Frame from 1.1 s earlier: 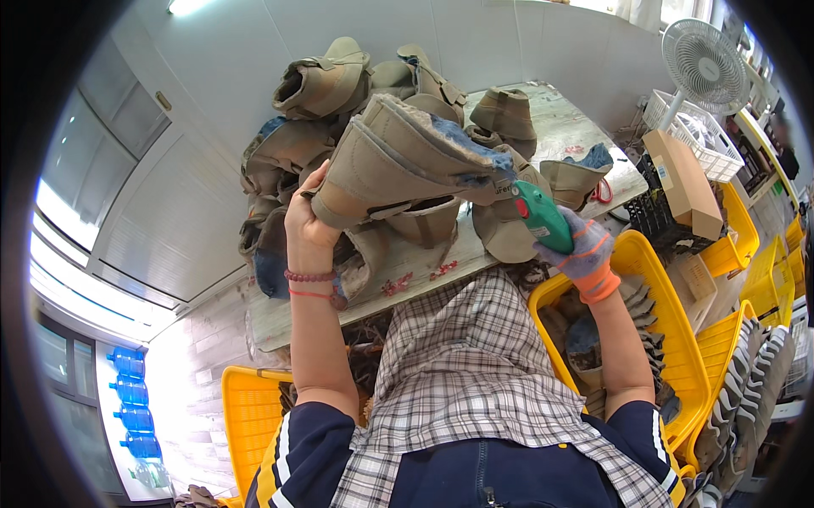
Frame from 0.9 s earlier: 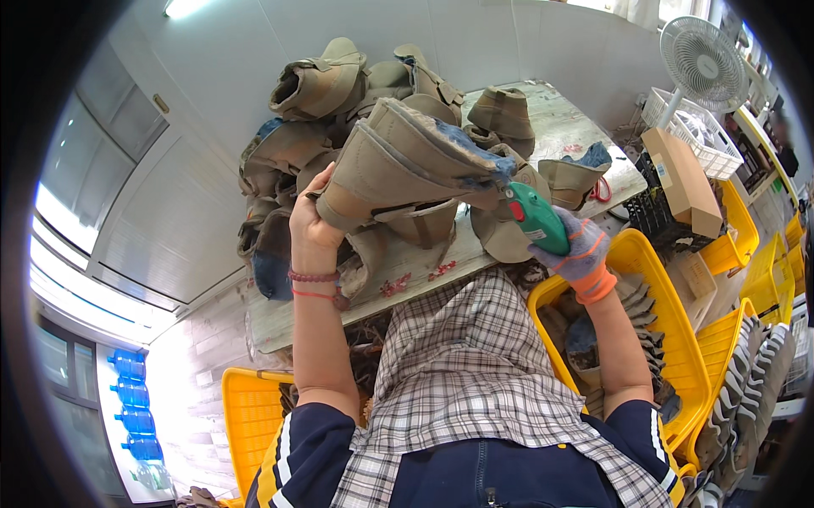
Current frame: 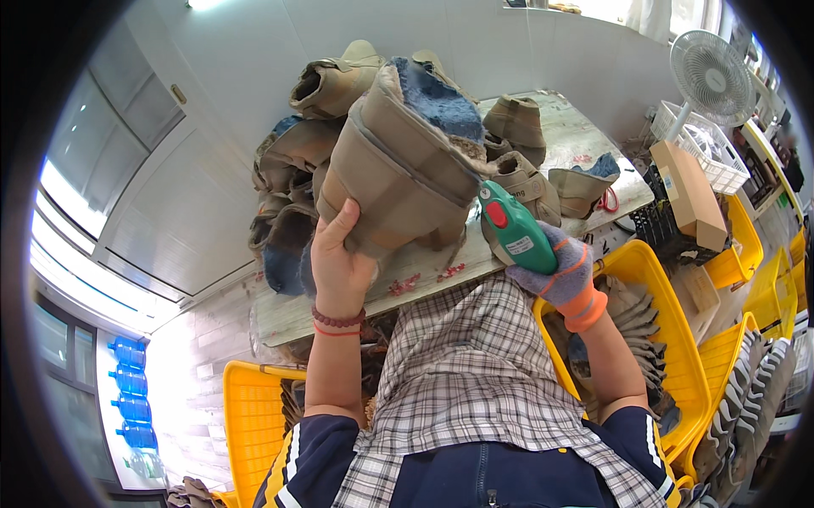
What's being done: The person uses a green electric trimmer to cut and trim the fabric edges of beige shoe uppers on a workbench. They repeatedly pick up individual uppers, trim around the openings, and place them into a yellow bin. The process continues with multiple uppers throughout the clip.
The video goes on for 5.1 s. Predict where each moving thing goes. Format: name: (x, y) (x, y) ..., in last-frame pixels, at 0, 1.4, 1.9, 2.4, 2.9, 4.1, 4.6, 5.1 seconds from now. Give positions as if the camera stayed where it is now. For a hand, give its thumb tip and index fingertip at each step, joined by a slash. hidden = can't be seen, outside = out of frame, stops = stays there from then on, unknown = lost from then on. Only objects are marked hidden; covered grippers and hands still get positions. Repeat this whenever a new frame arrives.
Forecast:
green electric trimmer: (514, 226) (602, 186) (582, 234) (585, 223) (581, 209) (510, 231) (495, 237) (481, 235)
beige shoe upper: (404, 163) (455, 90) (447, 139) stops
beige shoe upper: hidden hidden (504, 65) (507, 70) (435, 23) (391, 169) (384, 168) (384, 167)
beige shoe upper: hidden hidden hidden (540, 46) (548, 139) stops
left hand: (344, 201)/(351, 172) (425, 155)/(429, 139) (498, 68)/(492, 63) (481, 56)/(484, 51) outside/(428, 2) (331, 162)/(345, 152) (322, 171)/(341, 151) (360, 211)/(361, 177)
right hand: (509, 273)/(527, 223) (587, 206)/(587, 211) (567, 252)/(577, 247) (569, 244)/(579, 238) (568, 235)/(581, 222) (511, 260)/(535, 217) (495, 272)/(519, 227) (476, 278)/(497, 228)

